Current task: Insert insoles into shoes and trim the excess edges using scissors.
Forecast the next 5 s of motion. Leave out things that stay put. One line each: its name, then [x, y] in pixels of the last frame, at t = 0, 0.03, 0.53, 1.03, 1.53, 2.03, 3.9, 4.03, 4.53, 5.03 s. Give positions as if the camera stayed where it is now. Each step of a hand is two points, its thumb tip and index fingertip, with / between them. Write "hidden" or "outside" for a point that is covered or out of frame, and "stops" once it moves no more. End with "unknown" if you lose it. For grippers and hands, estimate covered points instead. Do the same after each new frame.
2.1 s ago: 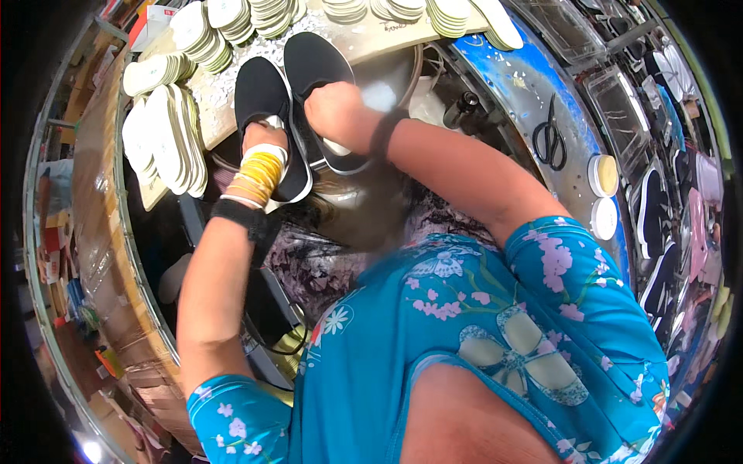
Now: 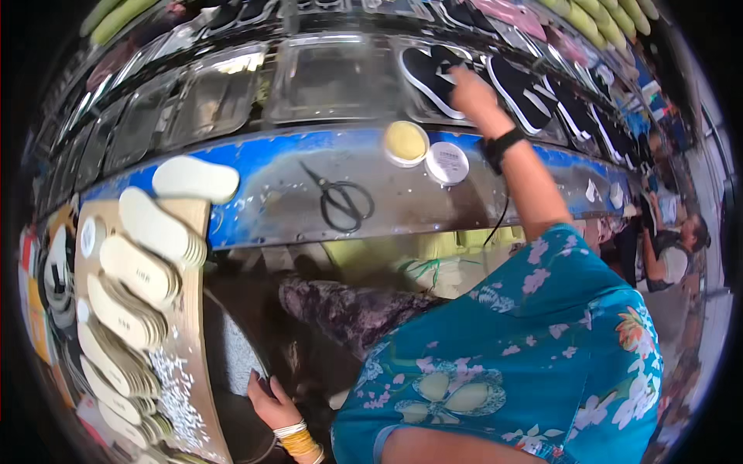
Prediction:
black scissors: [338, 200] [338, 200] [338, 200] [338, 200] [320, 200] [297, 233] [333, 214] stops
black slip-on shoe: [430, 81] [434, 82] [427, 76] [224, 433] [246, 436] outside [255, 457] [249, 451] [225, 446] [228, 455]
black slip-on shoe: [455, 67] [460, 67] [453, 62] [220, 392] [236, 400] [240, 448] [254, 409] [248, 403] [227, 380] [222, 409]
left hand: [271, 381]/[254, 372] [270, 376]/[252, 371] [262, 360]/[249, 359] [236, 440]/[215, 439] [244, 434]/[255, 437] outside/[266, 462] [263, 441]/[261, 426] [269, 448]/[265, 432] [239, 440]/[228, 438] [260, 452]/[246, 451]
right hand: [454, 99]/[447, 76] [472, 88]/[467, 63] [445, 79]/[453, 68] [302, 419]/[298, 412] [322, 207]/[324, 192] [300, 262]/[270, 236] [278, 268]/[267, 248] [267, 372]/[238, 361] [242, 362]/[230, 346] [262, 409]/[234, 394]

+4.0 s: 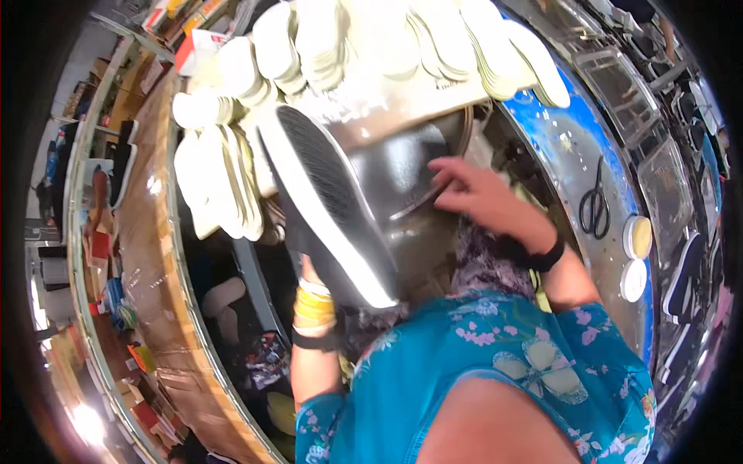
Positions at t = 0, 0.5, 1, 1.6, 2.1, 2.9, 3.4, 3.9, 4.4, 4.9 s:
black slip-on shoe: [325, 209] [325, 179] [321, 185] [321, 185] [321, 185] [321, 185] [321, 185] [321, 185] [322, 174] [301, 228]
black slip-on shoe: [367, 190] [380, 160] [372, 162] [333, 207] [374, 150] [422, 163] [407, 181] [378, 173] [379, 164] [367, 152]
left hand: [329, 230]/[345, 220] [331, 193]/[319, 179] [326, 222]/[314, 205] [158, 344]/[169, 277] [401, 166]/[373, 168] [328, 193]/[327, 180] [334, 163]/[330, 157] [350, 187]/[357, 179] [352, 190]/[337, 190] [301, 256]/[309, 226]
right hand: [445, 200]/[435, 165] [414, 169]/[416, 151] [397, 208]/[399, 172] [465, 207]/[459, 114] [401, 158]/[400, 155] [417, 141]/[429, 94] [406, 190]/[414, 125] [380, 94]/[349, 106] [389, 167]/[398, 134] [336, 190]/[321, 153]

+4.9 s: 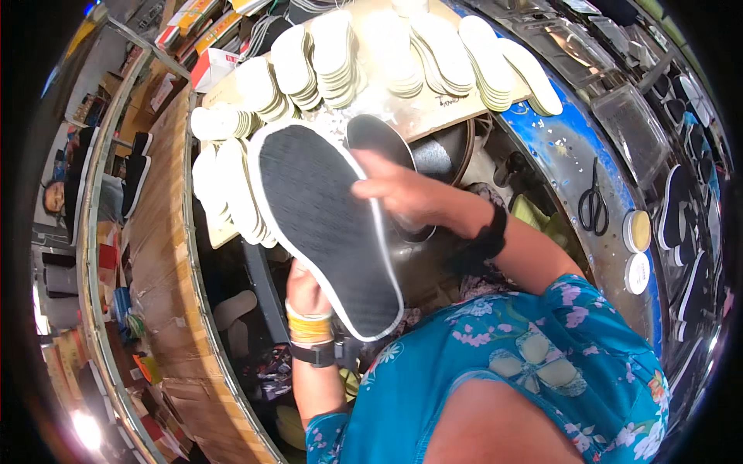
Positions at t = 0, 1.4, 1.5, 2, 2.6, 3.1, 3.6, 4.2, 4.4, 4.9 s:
black slip-on shoe: [325, 226] [376, 275] [391, 257] [383, 243] [390, 241] [413, 225] [399, 238] [400, 231] [396, 228] [393, 237]
left hand: [321, 260]/[327, 232] [274, 191]/[270, 193] [276, 180]/[274, 182] [330, 210]/[329, 205] [337, 231]/[337, 228] [296, 180]/[292, 180] [340, 205]/[341, 198] [282, 175]/[278, 176] [329, 183]/[326, 178] [339, 207]/[342, 202]
right hand: [356, 191]/[339, 160] [396, 260]/[385, 211] [402, 240]/[397, 192] [392, 241]/[386, 191] [392, 261]/[377, 220] [405, 226]/[398, 181] [394, 237]/[387, 191] [404, 227]/[403, 181] [398, 225]/[395, 181] [394, 240]/[386, 196]

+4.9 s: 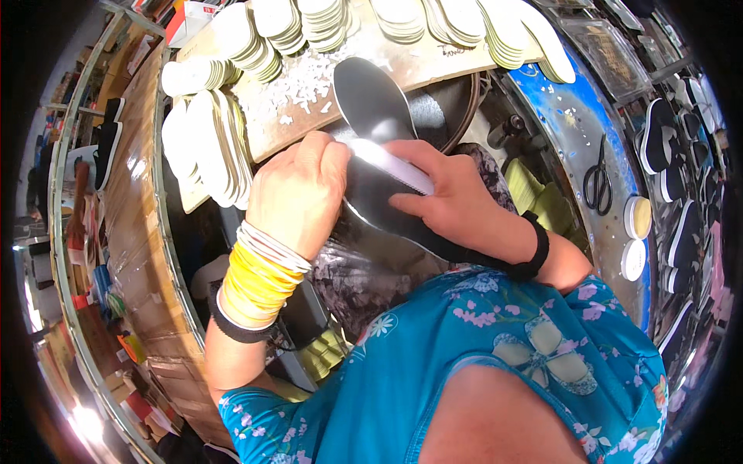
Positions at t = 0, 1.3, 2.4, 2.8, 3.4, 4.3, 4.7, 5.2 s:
black slip-on shoe: [401, 200] [388, 194] [383, 192] [377, 206] [382, 193] [390, 209] [374, 199] [376, 208]
left hand: [331, 159]/[334, 153] [317, 160]/[311, 157] [306, 163]/[299, 160] [306, 178]/[300, 177] [304, 164]/[299, 159] [244, 161]/[241, 164] [296, 179]/[290, 173] [239, 169]/[234, 173]
right hand: [395, 201]/[388, 148] [394, 200]/[391, 139] [387, 196]/[387, 133] [382, 219]/[368, 163] [386, 189]/[386, 130] [400, 205]/[395, 146] [378, 200]/[377, 140] [389, 207]/[385, 140]

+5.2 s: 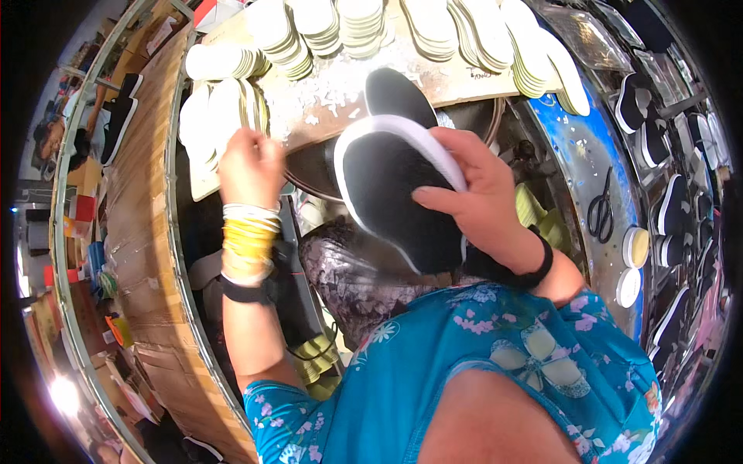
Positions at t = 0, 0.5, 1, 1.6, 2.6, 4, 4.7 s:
black slip-on shoe: [402, 194] [371, 205] [339, 169] [352, 177] stops
black slip-on shoe: [401, 99] [401, 99] [402, 141] [405, 153] [405, 153] [405, 153] [398, 151]
white insole: hidden hidden hidden [214, 63] [193, 60] [342, 237] [352, 209]
white insole: hidden hidden hidden [262, 25] [312, 14] [433, 198] [409, 200]
left hand: [274, 147]/[268, 150] [319, 239]/[359, 228] [368, 190]/[356, 178] [236, 65]/[216, 64] [185, 91]/[199, 68] [360, 234]/[345, 238] [354, 208]/[348, 208]
right hand: [415, 190]/[418, 132] [386, 144]/[369, 120] [417, 163]/[438, 121] [281, 51]/[275, 40] [414, 5]/outside [434, 206]/[426, 203] [411, 189]/[404, 185]

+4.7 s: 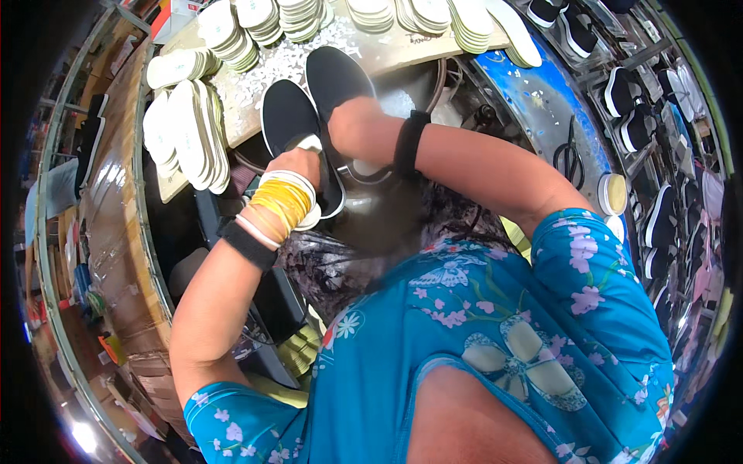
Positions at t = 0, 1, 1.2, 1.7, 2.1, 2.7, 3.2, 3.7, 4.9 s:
black scissors: [569, 158] [569, 158] [569, 158] [569, 158] [569, 158] [569, 158] [569, 158] hidden [553, 160]
black slip-on shoe: [298, 145] [307, 145] [300, 157] [299, 146] [308, 149] [139, 209] hidden hidden hidden
black slip-on shoe: [346, 110] [353, 106] [341, 116] [341, 102] [340, 107] [144, 149] hidden hidden hidden
white insole: [306, 174] [317, 157] [317, 194] [319, 186] hidden hidden hidden hidden hidden
white insole: [362, 157] [358, 163] [357, 165] [357, 161] [358, 157] [133, 168] hidden hidden hidden
pair of black slip-on shoes: [561, 21] [561, 21] [561, 21] [561, 21] [561, 21] [561, 21] [561, 21] outside [317, 139]
left hand: [308, 173]/[303, 174] [319, 167]/[314, 163] [312, 170]/[313, 164] [325, 147]/[321, 155] [340, 149]/[330, 159] [126, 187]/[128, 200] [240, 161]/[250, 142] [353, 181]/[350, 176] [302, 152]/[284, 170]
right hand: [363, 145]/[356, 143] [370, 150]/[365, 143] [358, 155]/[354, 150] [339, 147]/[336, 142] [353, 145]/[345, 143] [402, 89]/[392, 81] [528, 18]/[527, 7] outside [561, 177]/[569, 173]

